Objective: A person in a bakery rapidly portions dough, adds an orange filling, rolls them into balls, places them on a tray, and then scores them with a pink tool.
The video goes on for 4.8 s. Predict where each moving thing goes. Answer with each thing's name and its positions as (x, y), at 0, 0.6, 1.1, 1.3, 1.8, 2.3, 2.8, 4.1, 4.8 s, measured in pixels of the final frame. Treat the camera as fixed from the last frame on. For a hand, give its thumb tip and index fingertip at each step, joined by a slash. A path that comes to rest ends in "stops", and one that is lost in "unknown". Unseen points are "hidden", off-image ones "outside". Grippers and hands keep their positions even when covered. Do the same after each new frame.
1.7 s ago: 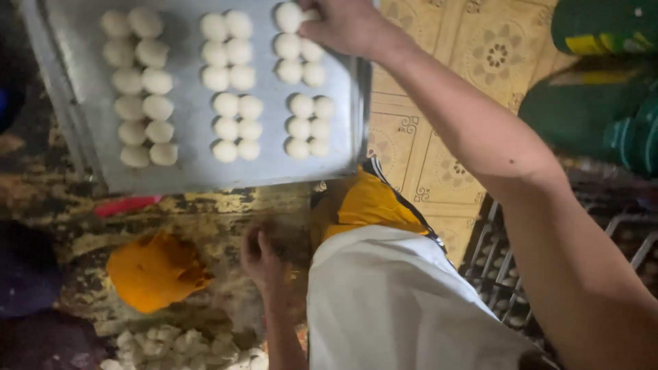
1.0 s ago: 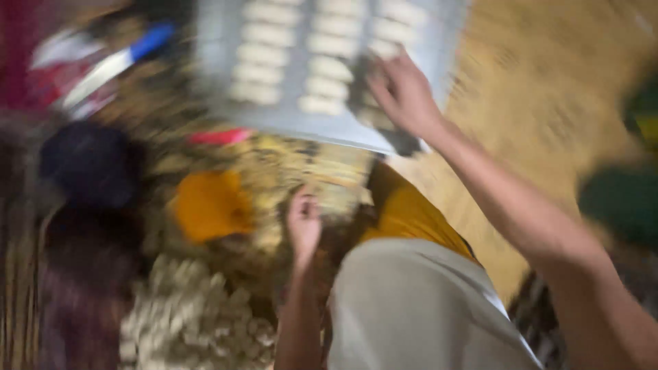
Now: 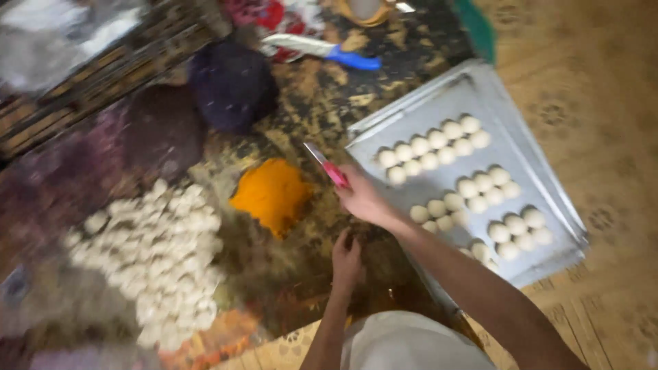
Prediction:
metal baking tray of dough balls: (468, 185) (453, 205) (463, 225) (462, 221) (458, 208) stops
pink-handled knife: (331, 171) (560, 289) (608, 223) (581, 188) (428, 252) (418, 243) (430, 272) (457, 269) (484, 295)
round white dough ball: (542, 236) (556, 241) (546, 178) (514, 144) (507, 140) stops
left hand: (355, 237)/(349, 226) (400, 209)/(398, 205) (428, 301)/(433, 290) (490, 321)/(499, 327) (394, 249)/(381, 228) (383, 222)/(376, 205) (406, 274)/(401, 254) (413, 240)/(408, 224) (439, 286)/(436, 269)
right hand: (342, 196)/(342, 170) (578, 298)/(563, 295) (657, 257)/(643, 267) (630, 237)/(614, 220) (424, 274)/(422, 246) (392, 245)/(386, 220) (421, 302)/(416, 276) (439, 278)/(432, 254) (476, 314)/(471, 295)

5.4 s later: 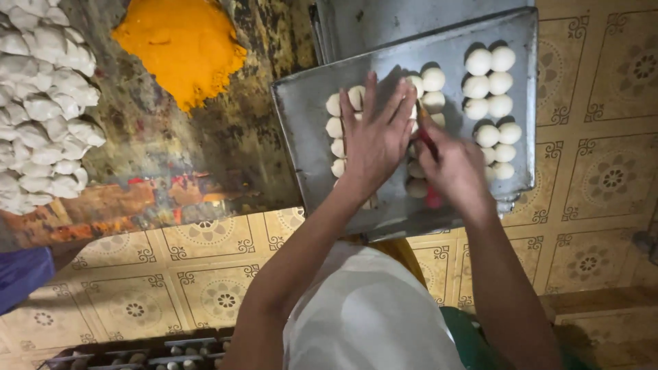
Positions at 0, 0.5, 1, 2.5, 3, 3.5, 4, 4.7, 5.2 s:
pink-handled knife: (427, 144) (438, 219) (463, 182) (504, 182) (502, 111) (513, 178) (534, 214) (536, 124) (536, 185)
left hand: (412, 116)/(412, 90) (421, 181)/(428, 164) (425, 171)/(434, 146) (463, 160)/(472, 135) (489, 85)/(497, 57) (508, 166)/(517, 140) (505, 177)/(516, 153) (517, 104)/(526, 75) (522, 164)/(523, 143)
right hand: (421, 144)/(416, 126) (429, 213)/(428, 188) (459, 194)/(462, 163) (495, 189)/(497, 155) (497, 118)/(497, 81) (507, 181)/(506, 148) (525, 222)/(523, 189) (527, 129)/(524, 97) (529, 193)/(529, 159)

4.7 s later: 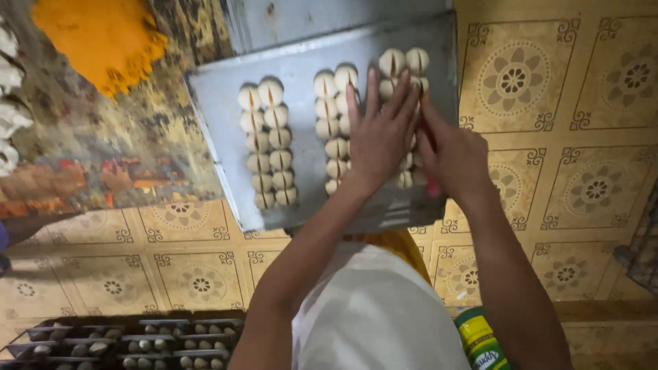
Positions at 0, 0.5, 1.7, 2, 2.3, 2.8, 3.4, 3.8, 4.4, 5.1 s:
metal baking tray of dough balls: (329, 128) (329, 128) (307, 163) (354, 157) (342, 148) stops
pink-handled knife: (428, 139) (435, 200) (411, 97) (331, 180) (269, 150) (265, 175) (309, 132) (348, 130) (405, 133) (310, 220)
round white dough ball: (416, 60) (416, 60) (381, 131) (395, 99) stops
left hand: (414, 116)/(417, 88) (424, 178)/(425, 156) (273, 283)/(280, 280) (314, 295)/(320, 288) (247, 144)/(227, 104) (255, 120)/(245, 81) (304, 115)/(300, 76) (343, 100)/(339, 64) (381, 103)/(380, 60) (286, 191)/(277, 157)
right hand: (418, 143)/(418, 110) (428, 207)/(429, 173) (411, 102)/(413, 111) (325, 183)/(329, 170) (264, 152)/(263, 115) (257, 174)/(256, 140) (304, 129)/(305, 93) (350, 125)/(351, 89) (399, 124)/(402, 91) (306, 228)/(308, 194)

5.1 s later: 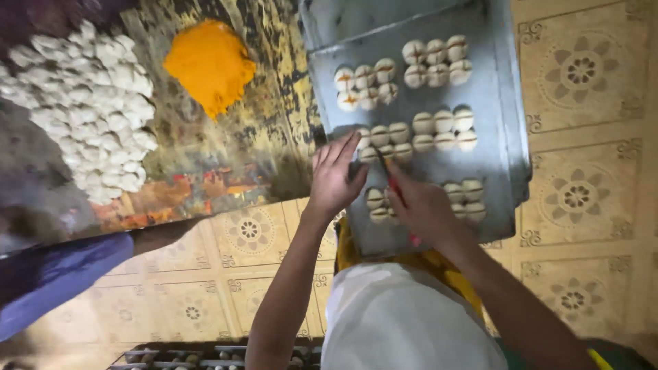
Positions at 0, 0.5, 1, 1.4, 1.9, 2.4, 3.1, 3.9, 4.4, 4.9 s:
pink-handled knife: (395, 187) (383, 210) (408, 170) (429, 152) (465, 188) (509, 199) (378, 251) (425, 257) (470, 268) (503, 234)
left hand: (366, 170)/(358, 135) (355, 165)/(349, 140) (390, 159)/(391, 129) (421, 154)/(423, 121) (445, 148)/(447, 119) (463, 151)/(465, 118) (366, 224)/(362, 202) (410, 225)/(410, 199) (442, 223)/(443, 197) (476, 224)/(482, 194)
right hand: (392, 194)/(390, 163) (372, 209)/(371, 188) (402, 173)/(401, 143) (430, 160)/(429, 128) (463, 184)/(459, 158) (500, 200)/(503, 169) (373, 251)/(371, 221) (424, 256)/(420, 231) (468, 271)/(460, 241) (498, 236)/(491, 204)

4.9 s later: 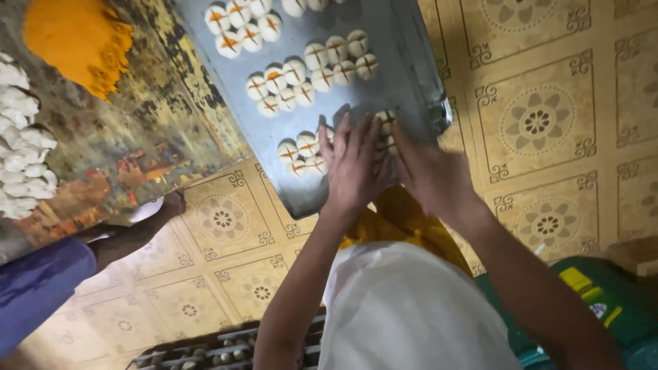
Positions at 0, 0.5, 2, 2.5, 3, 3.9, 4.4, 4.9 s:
metal baking tray of dough balls: (314, 80) (315, 79) outside outside outside hidden hidden hidden
pink-handled knife: (403, 159) (439, 137) (238, 116) (21, 68) (152, 76) outside stops
small white dough piece: hidden hidden hidden hidden hidden (127, 150) (94, 151) (63, 147)
left hand: (385, 157)/(378, 121) (385, 217)/(387, 207) outside outside outside (120, 155)/(112, 149) (92, 153)/(100, 155) (63, 157)/(68, 152)
right hand: (399, 163)/(388, 130) (436, 149)/(439, 138) (180, 96)/(189, 79) outside (77, 71)/(83, 51) (79, 26)/(57, 8) (109, 45)/(98, 34) (93, 112)/(98, 106)

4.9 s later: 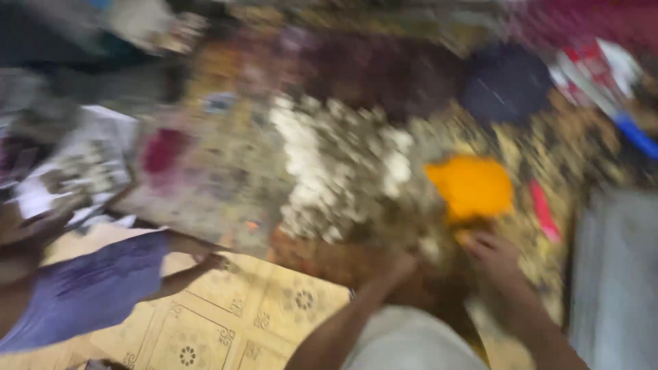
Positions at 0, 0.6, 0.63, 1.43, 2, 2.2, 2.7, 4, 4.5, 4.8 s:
small white dough piece: (427, 248) (469, 253) (469, 253) (470, 267) (481, 272) (485, 270) (483, 273) (651, 231) stops
small white dough piece: hidden hidden hidden hidden hidden hidden hidden (423, 213) (472, 277) (481, 239)
pinch of orange filling: (463, 237) (476, 253) (477, 254) hidden hidden hidden hidden hidden hidden hidden
pinch of orange filling: hidden hidden hidden hidden hidden hidden hidden hidden (511, 205) (499, 231)
left hand: (424, 255)/(421, 250) (482, 260)/(474, 243) (485, 264)/(479, 244) (475, 265)/(481, 259) (486, 268)/(490, 260) (490, 276)/(495, 251) (484, 265)/(478, 248) (420, 220)/(417, 208) (481, 277)/(474, 270) (483, 244)/(479, 237)
right hand: (474, 246)/(469, 239) (486, 254)/(484, 241) (485, 254)/(482, 243) (486, 274)/(479, 261) (493, 268)/(490, 265) (490, 271)/(488, 267) (507, 269)/(507, 260) (512, 226)/(516, 217) (506, 214)/(512, 215) (497, 235)/(500, 234)

